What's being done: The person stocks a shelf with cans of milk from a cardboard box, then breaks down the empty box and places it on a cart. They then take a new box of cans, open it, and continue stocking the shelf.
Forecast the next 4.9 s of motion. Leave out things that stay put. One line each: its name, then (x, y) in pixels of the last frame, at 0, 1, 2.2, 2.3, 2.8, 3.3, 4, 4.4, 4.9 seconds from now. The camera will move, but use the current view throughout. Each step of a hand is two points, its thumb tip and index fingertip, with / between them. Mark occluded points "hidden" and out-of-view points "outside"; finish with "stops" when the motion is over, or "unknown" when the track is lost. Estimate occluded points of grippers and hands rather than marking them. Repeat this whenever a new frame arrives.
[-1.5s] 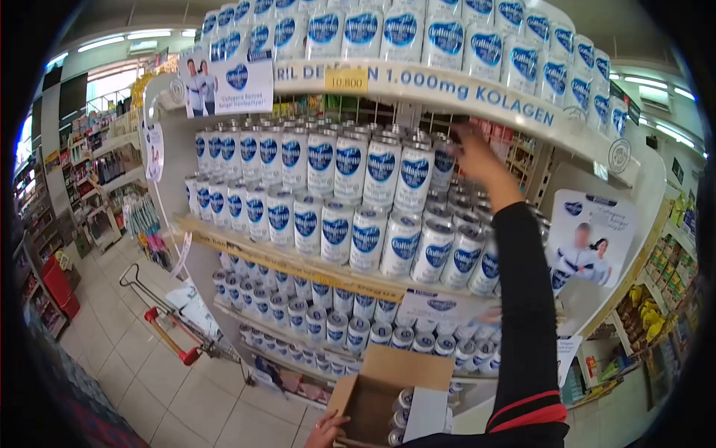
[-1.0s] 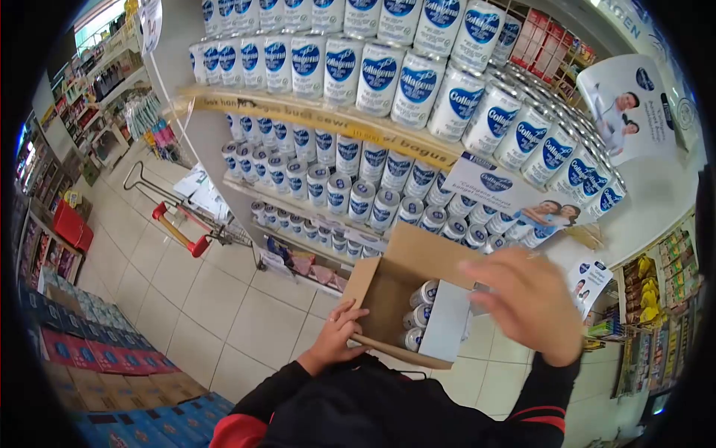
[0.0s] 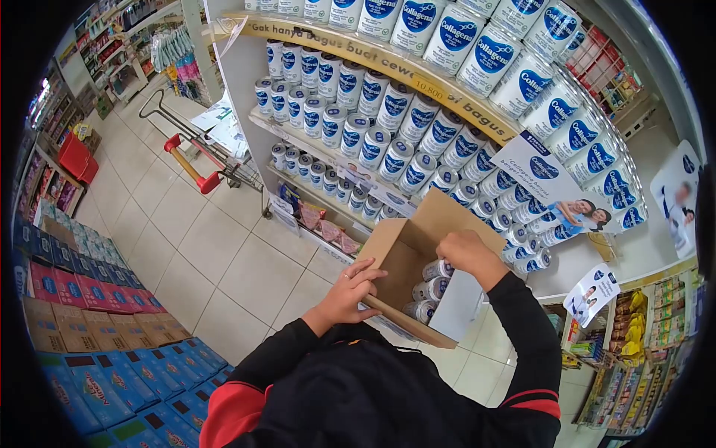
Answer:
white and blue milk can: (437, 270) (439, 252) (579, 47) stops
white and blue milk can: (431, 290) (431, 290) (431, 290) (431, 290) (431, 290) (431, 290) (431, 290) (426, 291) (423, 274)
right hand: (453, 256)/(448, 257) (456, 260)/(442, 237) (585, 41)/(585, 23) (585, 40)/(582, 23) (582, 39)/(577, 23) (581, 41)/(580, 24) (445, 299)/(437, 271) (430, 301)/(444, 281) (435, 282)/(440, 260)

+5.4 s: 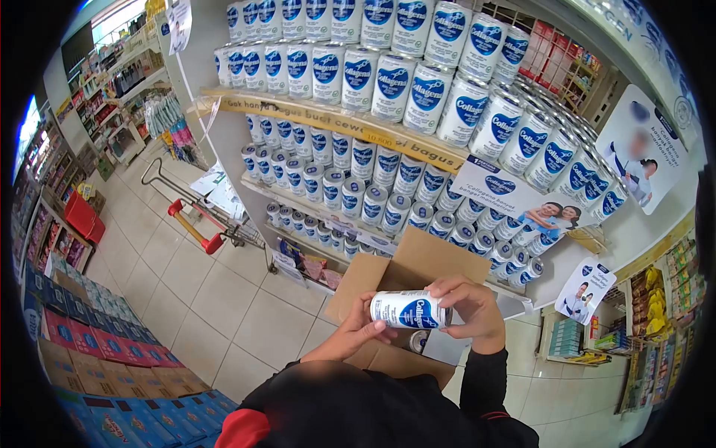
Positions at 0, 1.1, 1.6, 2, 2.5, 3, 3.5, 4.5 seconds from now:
open cardboard box: (407, 305) (421, 301) (422, 301) (421, 302) (416, 309) (407, 311) (407, 314) (427, 315)
white and blue milk can: (407, 310) (525, 61) (517, 64) stops
white and blue milk can: (420, 340) (420, 340) (420, 340) (420, 340) (420, 340) (420, 340) (420, 340) (412, 326)
left hand: (383, 322)/(383, 297) (396, 320)/(395, 304) (398, 321)/(398, 306) (397, 323)/(397, 309) (397, 326)/(395, 322) (403, 358)/(393, 334) (403, 358)/(388, 339) (406, 364)/(388, 343)
right hand: (442, 332)/(438, 305) (530, 64)/(540, 33) (524, 70)/(529, 39) (522, 69)/(529, 39) (512, 161)/(514, 138) (470, 318)/(479, 320) (467, 335)/(464, 331) (416, 327)/(403, 304)

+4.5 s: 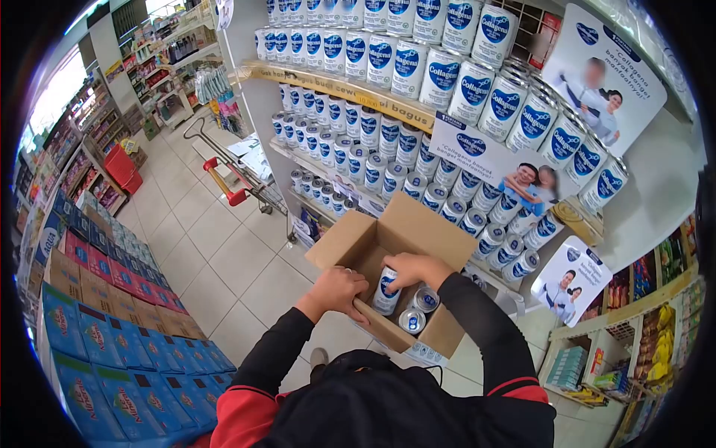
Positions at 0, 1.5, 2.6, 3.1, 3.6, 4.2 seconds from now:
open cardboard box: (397, 274) (404, 250) (404, 260) (408, 257) (398, 258) (395, 261)
white and blue milk can: (387, 290) (531, 37) hidden hidden hidden hidden
left hand: (367, 321)/(354, 294) (371, 299)/(380, 291) (371, 312)/(378, 305) (374, 295)/(372, 286) (367, 303)/(369, 290) (364, 306)/(372, 286)
right hand: (390, 290)/(384, 267) (534, 39)/(530, 33) (524, 52)/(527, 51) (557, 28)/(540, 20) (447, 211)/(449, 200) (417, 290)/(437, 277)

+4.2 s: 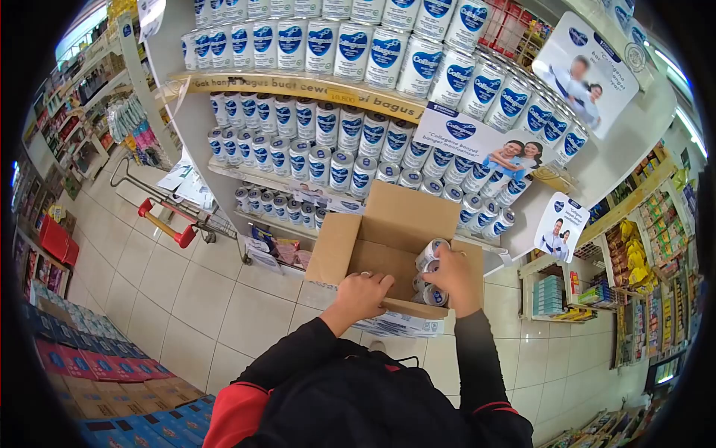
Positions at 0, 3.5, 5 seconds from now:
open cardboard box: (397, 255) (396, 227) (409, 234)
white and blue milk can: (430, 274) (476, 18) (475, 22)
left hand: (382, 308)/(384, 287) (387, 285)/(389, 278) (390, 298)/(393, 290)
right hand: (426, 275)/(440, 257) (472, 8)/outside (497, 14)/(491, 4)

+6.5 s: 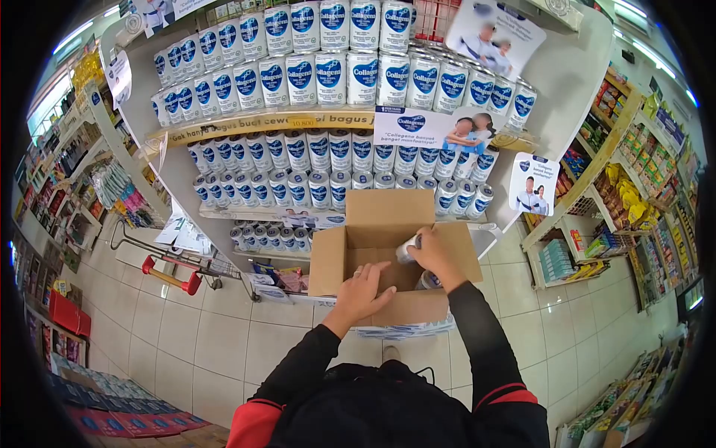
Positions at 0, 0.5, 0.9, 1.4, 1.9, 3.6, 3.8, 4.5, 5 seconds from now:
open cardboard box: (392, 260) (392, 260) (392, 260) (396, 254) (394, 245) hidden (384, 244) (390, 244) (393, 259)
white and blue milk can: (411, 250) (402, 280) (397, 275) (476, 75) (430, 9) hidden (411, 17) stops
white and blue milk can: (430, 280) (430, 280) (430, 280) (430, 280) (430, 280) (430, 280) (430, 280) (430, 280) (435, 294)
left hand: (394, 293)/(385, 267) (396, 301)/(383, 266) (389, 295)/(374, 265) (402, 309)/(394, 283) (390, 297)/(387, 291) unknown
right hand: (412, 250)/(422, 233) (424, 293)/(422, 265) (413, 273)/(412, 253) (483, 96)/(503, 63) (436, 14)/outside unknown

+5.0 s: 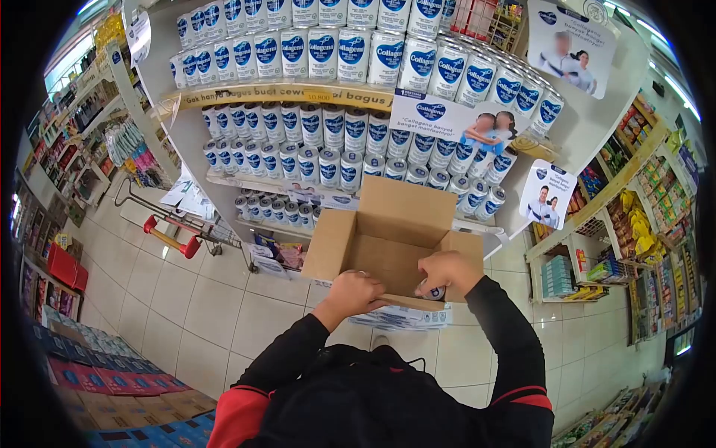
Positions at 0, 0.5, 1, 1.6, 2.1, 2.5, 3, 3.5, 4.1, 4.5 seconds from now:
open cardboard box: (394, 249) (391, 260) (396, 256) (403, 239) (393, 233) (394, 229) (396, 231) (401, 252) (423, 238) (431, 265)
white and blue milk can: (431, 290) (422, 270) (392, 243) outside (448, 12) (447, 16) (448, 16) (457, 16) stops
left hand: (387, 303)/(374, 293) (390, 308)/(383, 281) (385, 269)/(376, 246) (395, 297)/(388, 283) (384, 296)/(380, 289) (389, 291)/(381, 281) (385, 288)/(382, 282) (396, 305)/(384, 290) (390, 315)/(380, 301) (361, 300)/(361, 294)
right hand: (420, 293)/(427, 270) (430, 271)/(430, 253) (398, 234)/(397, 214) outside (443, 7)/outside (445, 6)/outside (444, 8)/outside (494, 86)/(491, 54) (499, 321)/(494, 319) (495, 277)/(481, 266)

